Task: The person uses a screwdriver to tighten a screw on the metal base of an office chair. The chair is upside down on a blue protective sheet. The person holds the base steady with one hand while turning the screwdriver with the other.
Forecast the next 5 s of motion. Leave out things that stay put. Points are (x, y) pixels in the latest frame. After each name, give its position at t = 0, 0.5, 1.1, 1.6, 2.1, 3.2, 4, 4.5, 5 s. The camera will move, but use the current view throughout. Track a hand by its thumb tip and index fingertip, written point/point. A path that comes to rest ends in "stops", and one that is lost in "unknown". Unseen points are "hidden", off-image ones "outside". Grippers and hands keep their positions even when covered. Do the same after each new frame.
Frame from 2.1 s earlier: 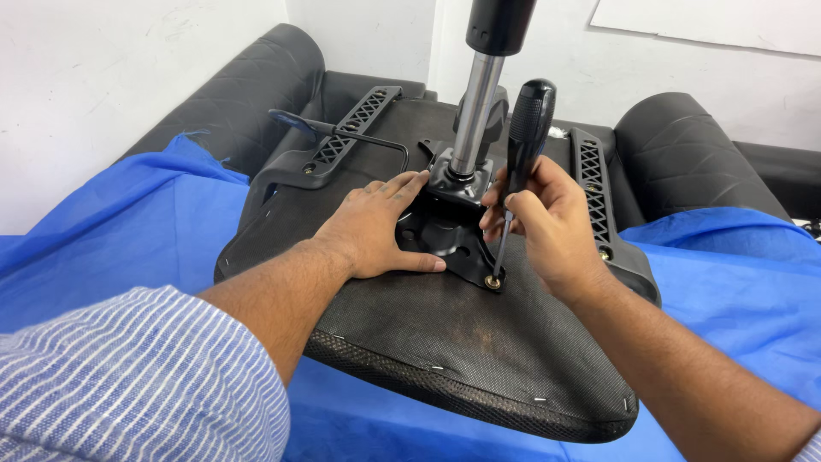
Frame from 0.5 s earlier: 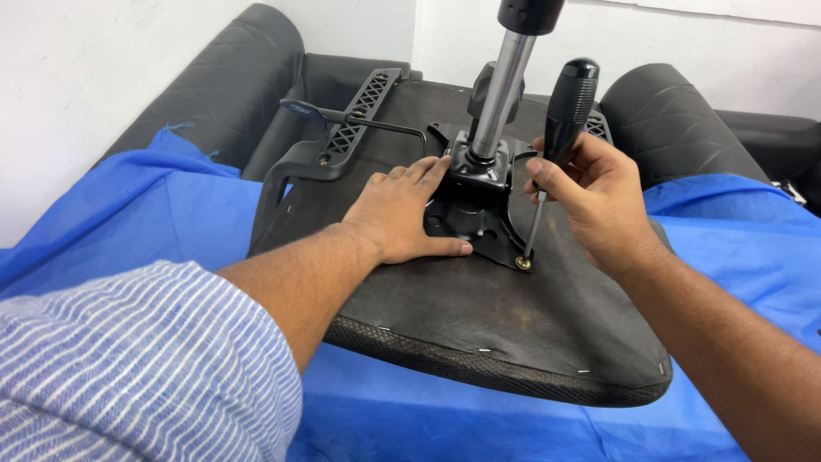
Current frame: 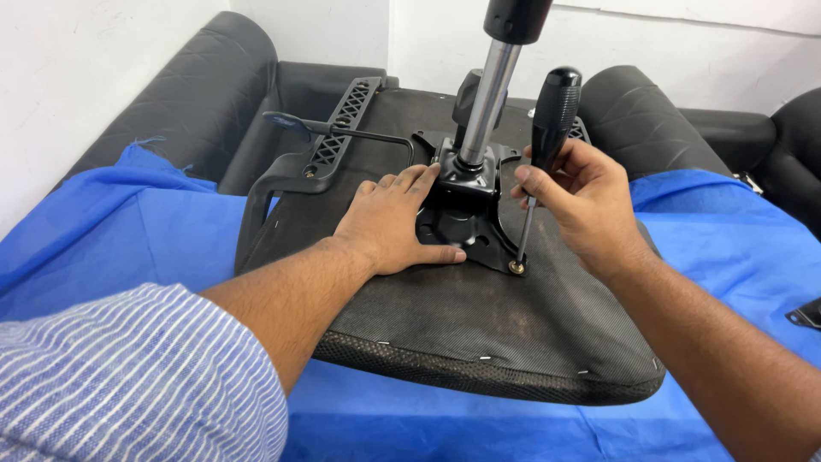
black-handled screwdriver: (544, 154) (546, 162) (538, 159) (546, 157) (532, 164) (567, 158) stops
left hand: (463, 263)/(430, 164) (463, 265)/(444, 167) (453, 261)/(449, 163) (466, 271)/(452, 166) (460, 275)/(441, 168) (467, 278)/(451, 170) (468, 277)/(446, 165) (475, 272)/(449, 166) (482, 275)/(443, 167)
right hand: (522, 171)/(525, 160) (527, 180)/(524, 165) (520, 174)/(518, 160) (528, 166)/(529, 160) (523, 153)/(517, 153) (559, 158)/(546, 154) (554, 163)/(544, 153) (551, 166)/(543, 143) (547, 139)/(546, 163)

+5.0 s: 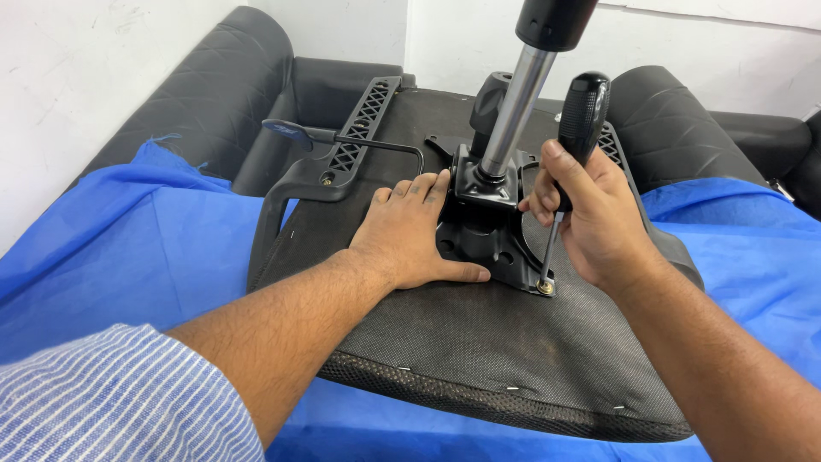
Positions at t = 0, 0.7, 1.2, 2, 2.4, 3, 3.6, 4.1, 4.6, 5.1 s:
black-handled screwdriver: (571, 162) (589, 149) (598, 152) (597, 154) (605, 154) (622, 173) (610, 172) (624, 186) (635, 190) (621, 189)
right hand: (549, 145)/(548, 169) (591, 141)/(566, 142) (585, 141)/(578, 144) (582, 143)/(575, 152) (599, 137)/(580, 144) (620, 141)/(606, 174) (587, 145)/(583, 177) (599, 160)/(580, 183) (742, 130)/(614, 158) (709, 127)/(615, 155)

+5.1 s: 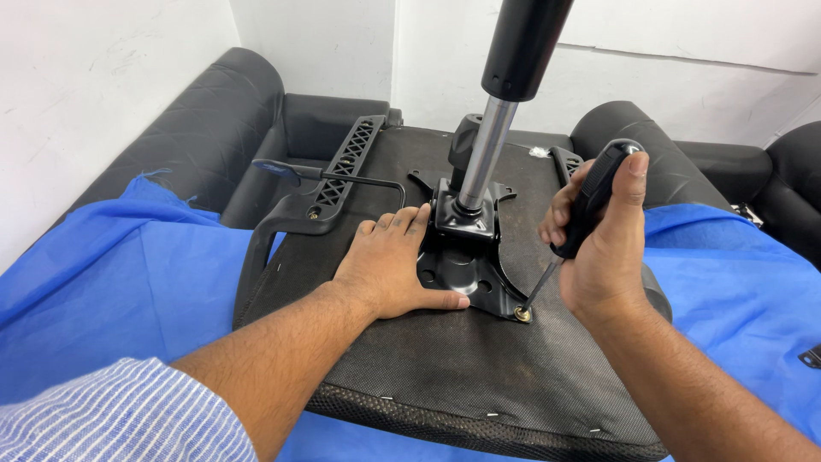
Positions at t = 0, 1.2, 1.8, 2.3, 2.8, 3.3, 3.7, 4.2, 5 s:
black-handled screwdriver: (581, 217) (576, 217) (567, 212) (582, 217) (580, 215) (567, 214) stops
right hand: (648, 164)/(576, 186) (623, 126)/(573, 187) (601, 119)/(563, 156) (627, 130)/(574, 164) (621, 124)/(585, 175) (609, 125)/(572, 159) (619, 123)/(575, 183) (608, 118)/(561, 160) (612, 119)/(566, 165)

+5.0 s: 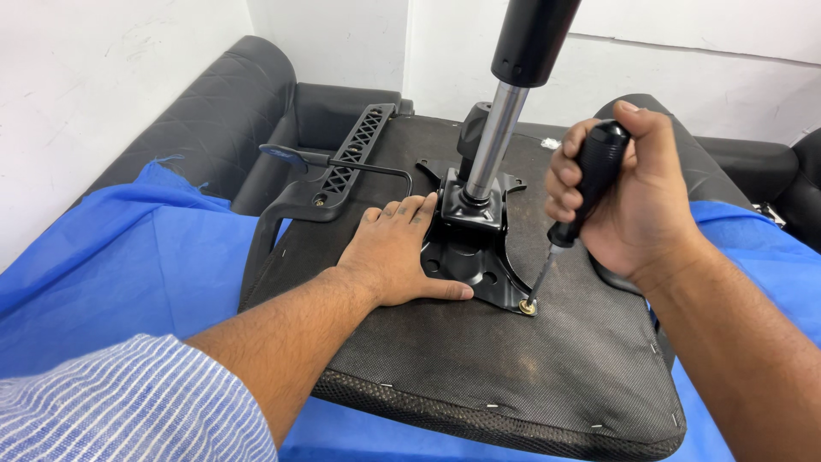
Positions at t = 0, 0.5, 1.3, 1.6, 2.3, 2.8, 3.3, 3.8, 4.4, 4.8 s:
right hand: (627, 104)/(576, 153) (626, 110)/(576, 149) (612, 102)/(560, 152) (648, 104)/(590, 167) (646, 100)/(587, 163) (620, 98)/(584, 165) (620, 98)/(571, 144) (620, 99)/(566, 149) (622, 103)/(574, 148) (635, 103)/(583, 162)

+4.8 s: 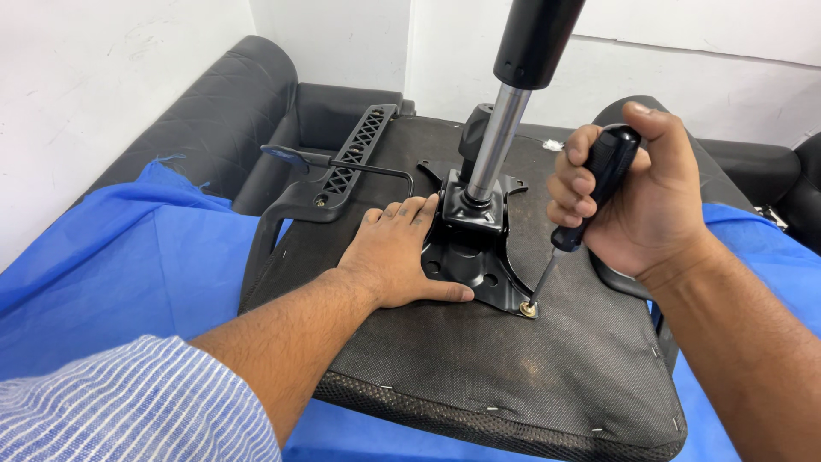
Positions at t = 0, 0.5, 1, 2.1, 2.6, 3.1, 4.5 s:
black-handled screwdriver: (585, 205) (579, 203) (576, 196) (569, 197) (583, 204) (579, 199) (574, 199)
right hand: (639, 106)/(586, 164) (623, 100)/(578, 163) (621, 103)/(574, 151) (618, 102)/(567, 145) (642, 105)/(579, 164) (629, 102)/(580, 155) (621, 102)/(567, 156)

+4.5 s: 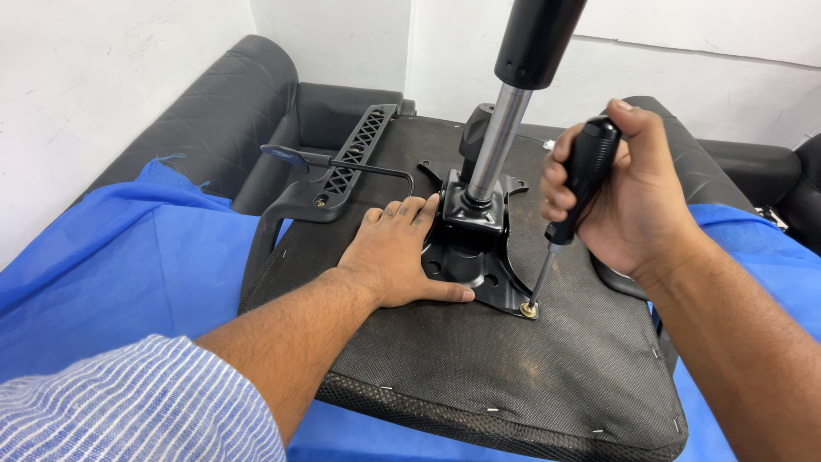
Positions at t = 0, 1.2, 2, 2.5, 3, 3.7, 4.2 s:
black-handled screwdriver: (575, 200) (569, 198) (577, 209) (584, 214) (593, 229) stops
left hand: (470, 305)/(429, 198) (469, 307)/(429, 199) (472, 308)/(430, 201) (481, 314)/(437, 203) (482, 321)/(441, 208) (485, 307)/(436, 212) (485, 309)/(429, 210)
right hand: (622, 104)/(568, 158) (617, 106)/(566, 154) (610, 102)/(571, 174) (622, 106)/(563, 174) (635, 124)/(566, 184) (618, 142)/(564, 193) (615, 134)/(563, 200)

